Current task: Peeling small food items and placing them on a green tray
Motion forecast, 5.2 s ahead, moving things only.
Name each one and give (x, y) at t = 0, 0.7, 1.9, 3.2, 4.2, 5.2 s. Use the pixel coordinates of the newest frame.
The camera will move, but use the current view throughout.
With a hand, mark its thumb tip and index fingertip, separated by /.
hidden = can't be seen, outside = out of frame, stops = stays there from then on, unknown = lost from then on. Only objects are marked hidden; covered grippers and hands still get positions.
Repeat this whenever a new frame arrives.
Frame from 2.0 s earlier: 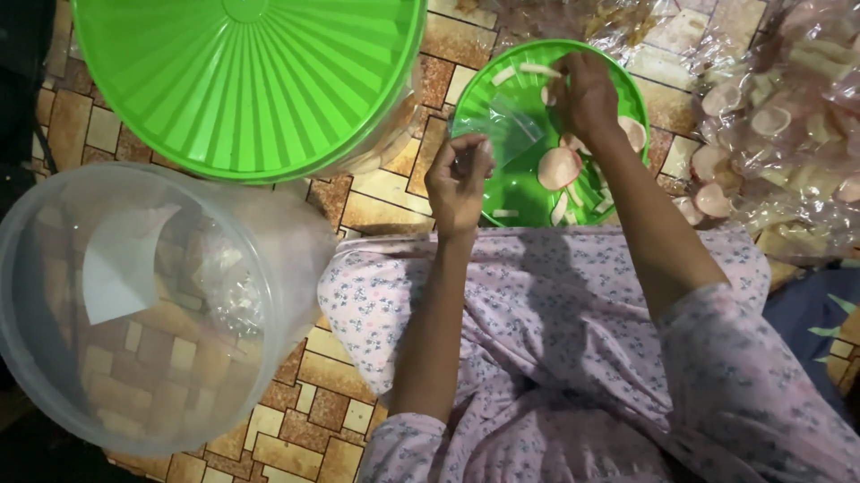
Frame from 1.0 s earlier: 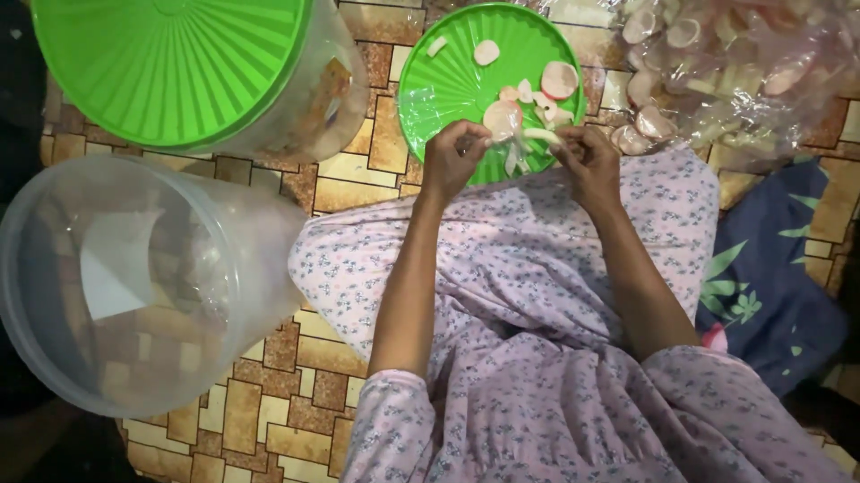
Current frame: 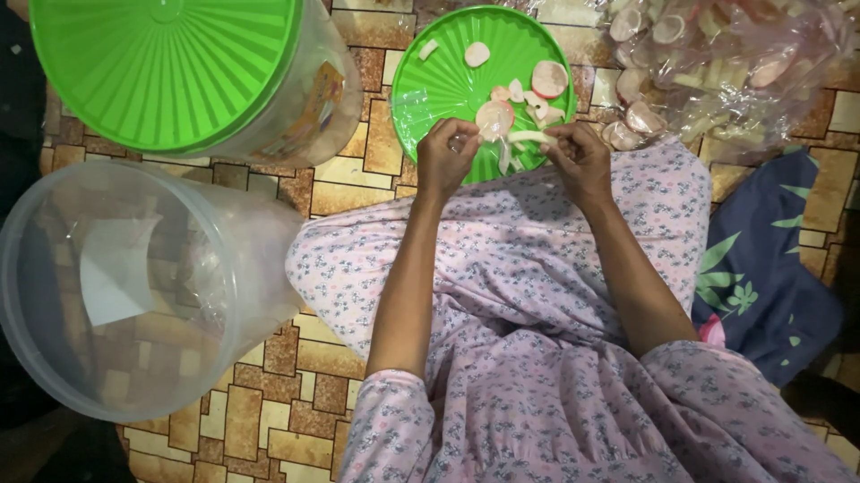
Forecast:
small clear plastic bag: (493, 134) (511, 150) (518, 164) (521, 157) (517, 155) (508, 144)
long pale cracker stick: (528, 136) (521, 143) (518, 155) (517, 153) (511, 150) (493, 138)
left hand: (479, 144)/(476, 135) (503, 156)/(497, 136) (514, 167)/(514, 153) (515, 168)/(515, 148) (508, 168)/(509, 148) (492, 146)/(492, 136)
right hand: (540, 145)/(547, 132) (531, 153)/(536, 134) (525, 157)/(530, 139) (531, 154)/(542, 123) (531, 154)/(545, 117) (531, 151)/(545, 114)

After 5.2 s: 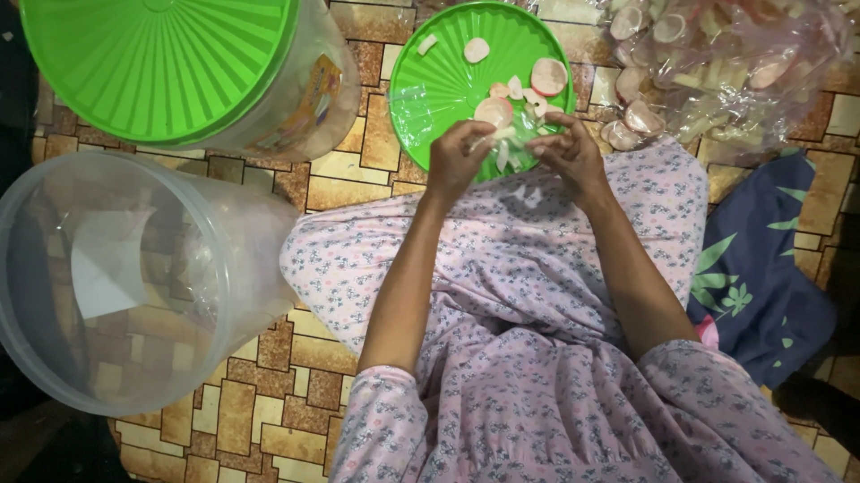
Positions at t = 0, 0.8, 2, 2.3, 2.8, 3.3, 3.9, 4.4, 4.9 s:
small clear plastic bag: (511, 142) (474, 114) (495, 129) (499, 134) (502, 136) (506, 145) (512, 147) (490, 127) (447, 109)
long pale cracker stick: (496, 136) (461, 116) (482, 130) (483, 132) (482, 135) (490, 139) (497, 146) (469, 131) (435, 110)
short pale cracker stick: hidden (519, 152) (531, 134) (525, 138) (522, 144) (516, 147) (508, 153) (479, 135) (448, 113)
left hand: (495, 144)/(495, 134) (467, 124)/(459, 110) (485, 136)/(481, 120) (488, 139)/(485, 124) (489, 145)/(488, 129) (503, 153)/(500, 137) (509, 168)/(511, 135) (488, 140)/(484, 117) (450, 113)/(441, 96)
right hand: (533, 150)/(548, 113) (525, 154)/(521, 143) (535, 142)/(536, 129) (534, 146)/(532, 131) (527, 148)/(528, 136) (533, 146)/(535, 128) (527, 149)/(542, 119) (539, 139)/(551, 116) (467, 170)/(459, 155)

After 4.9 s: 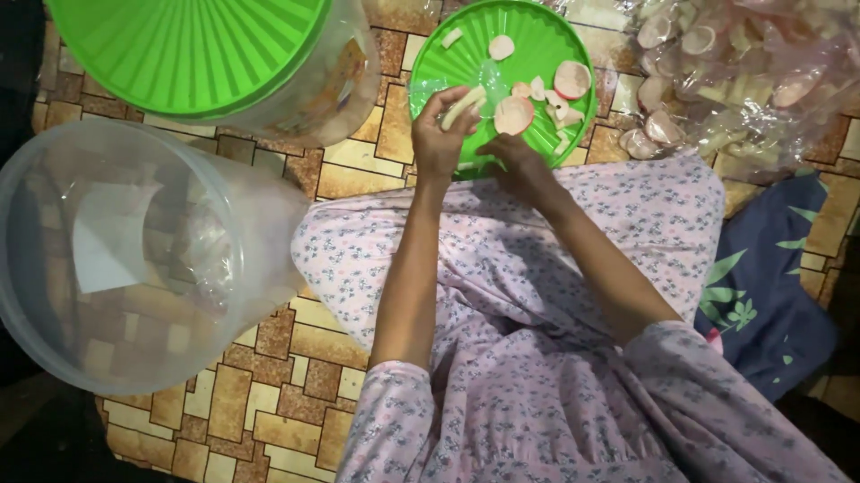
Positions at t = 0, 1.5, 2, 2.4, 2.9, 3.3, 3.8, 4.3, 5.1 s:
small clear plastic bag: (473, 105) (517, 135) (520, 141) (525, 142) (531, 148) (533, 149) (532, 147) (529, 147) (529, 155)
long pale cracker stick: (461, 105) (498, 131) (502, 136) (507, 137) (515, 140) (517, 141) (525, 142) (523, 145) (522, 154)
short pale cracker stick: (474, 109) (509, 139) (511, 143) hidden hidden hidden (527, 152) (524, 157) hidden
small pale cracker piece: hidden (542, 141) (545, 145) (544, 146) (539, 151) (536, 154) (528, 159) (525, 163) hidden
left hand: (476, 109)/(468, 91) (511, 146)/(511, 122) (514, 151)/(517, 129) (518, 150)/(521, 129) (521, 150)/(528, 132) (525, 152)/(531, 130) (515, 144)/(516, 111) (510, 140)/(507, 105) (530, 156)/(527, 125)
right hand: (486, 168)/(478, 153) (552, 146)/(552, 136) (554, 145)/(550, 136) (559, 144)/(557, 132) (549, 149)/(551, 141) (540, 157)/(550, 138) (548, 151)/(563, 127) (545, 154)/(564, 125) (543, 155)/(557, 126)

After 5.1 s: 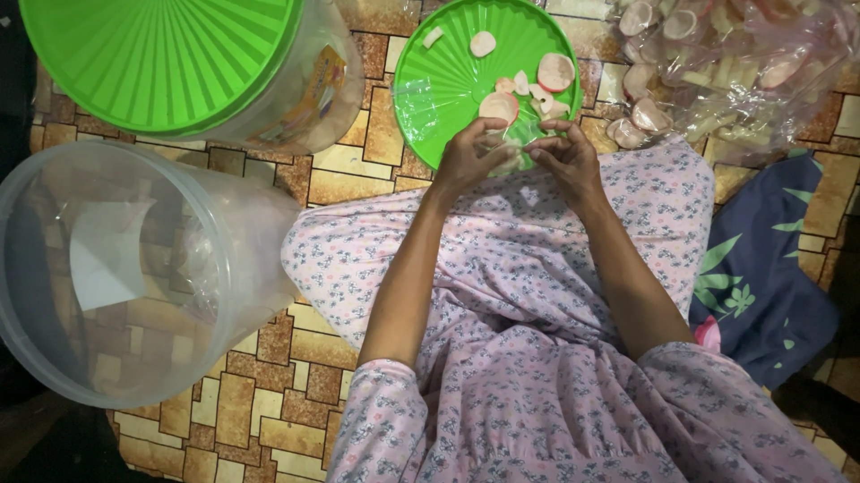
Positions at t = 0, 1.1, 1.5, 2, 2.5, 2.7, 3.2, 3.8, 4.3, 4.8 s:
left hand: (514, 154)/(509, 123) (510, 149)/(509, 148) (508, 147)/(499, 152) (504, 134)/(493, 143) (514, 153)/(509, 141) (514, 153)/(511, 142) (510, 150)/(506, 146) (504, 144)/(498, 146) (501, 139)/(499, 145) (502, 137)/(497, 140)
right hand: (528, 153)/(540, 122) (530, 148)/(532, 146) (533, 145)/(534, 147) (527, 150)/(530, 146) (521, 158)/(520, 153) (520, 157)/(519, 152) (514, 162)/(516, 153) (519, 158)/(526, 161) stops

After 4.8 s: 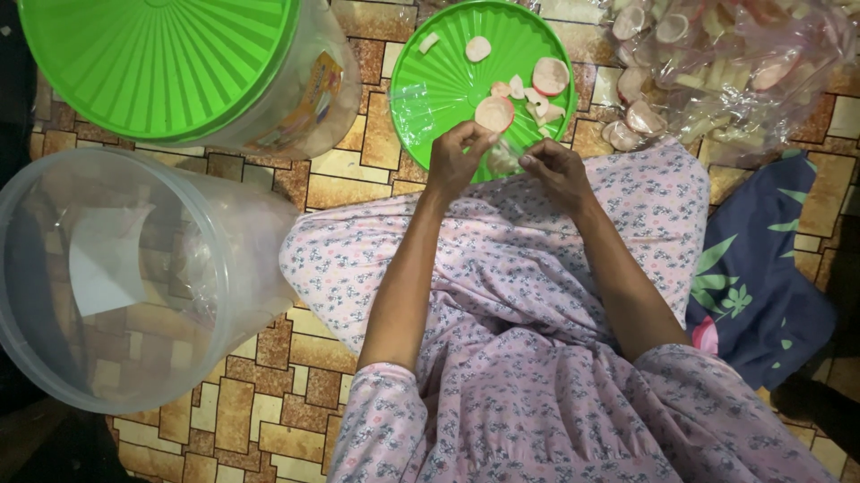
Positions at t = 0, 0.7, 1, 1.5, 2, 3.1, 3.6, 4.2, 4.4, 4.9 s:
small clear plastic bag: (503, 157) (575, 67) (665, 27) hidden hidden hidden hidden hidden hidden hidden
small clear plastic bag: (413, 109) (413, 109) (413, 109) (413, 109) (413, 109) (409, 111) (462, 125) (512, 149) (507, 148) (521, 147)
left hand: (498, 141)/(493, 144) (475, 123)/(476, 131) (477, 126)/(479, 132) (474, 127)/(474, 130) (474, 134)/(474, 129) (420, 143)/(410, 141) (477, 142)/(473, 134) (494, 160)/(488, 136) (483, 141)/(471, 118) (467, 132)/(461, 115)
right hand: (519, 157)/(522, 160) (606, 76)/(609, 89) (672, 44)/(681, 10) (605, 103)/(606, 90) (548, 145)/(547, 134) (550, 147)/(547, 135) (546, 141)/(545, 128) (538, 150)/(536, 144) stops

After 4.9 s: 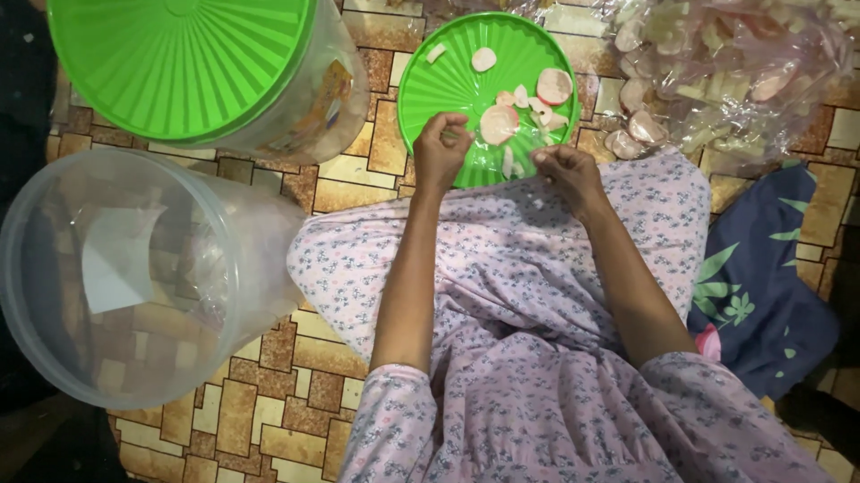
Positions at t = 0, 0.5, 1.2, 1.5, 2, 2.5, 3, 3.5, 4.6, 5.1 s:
small clear plastic bag: (524, 152) (522, 168) (522, 170) (520, 171) (519, 168) (519, 170) (516, 165) (529, 140) (526, 150) (517, 163)
left hand: (472, 137)/(466, 121) (524, 168)/(521, 158) (521, 175)/(517, 172) (519, 174)/(513, 173) (517, 172)/(511, 172) (516, 172)/(508, 173) (518, 171)/(509, 170) (506, 145)/(491, 122) (514, 161)/(512, 135) (520, 176)/(518, 148)
right hand: (536, 156)/(536, 153) (525, 168)/(529, 163) (515, 177)/(522, 172) (512, 177)/(521, 171) (518, 170)/(523, 171) (523, 166)/(528, 164) (521, 166)/(516, 162) (549, 153)/(551, 140) (534, 159)/(537, 146) (534, 178)/(527, 167)

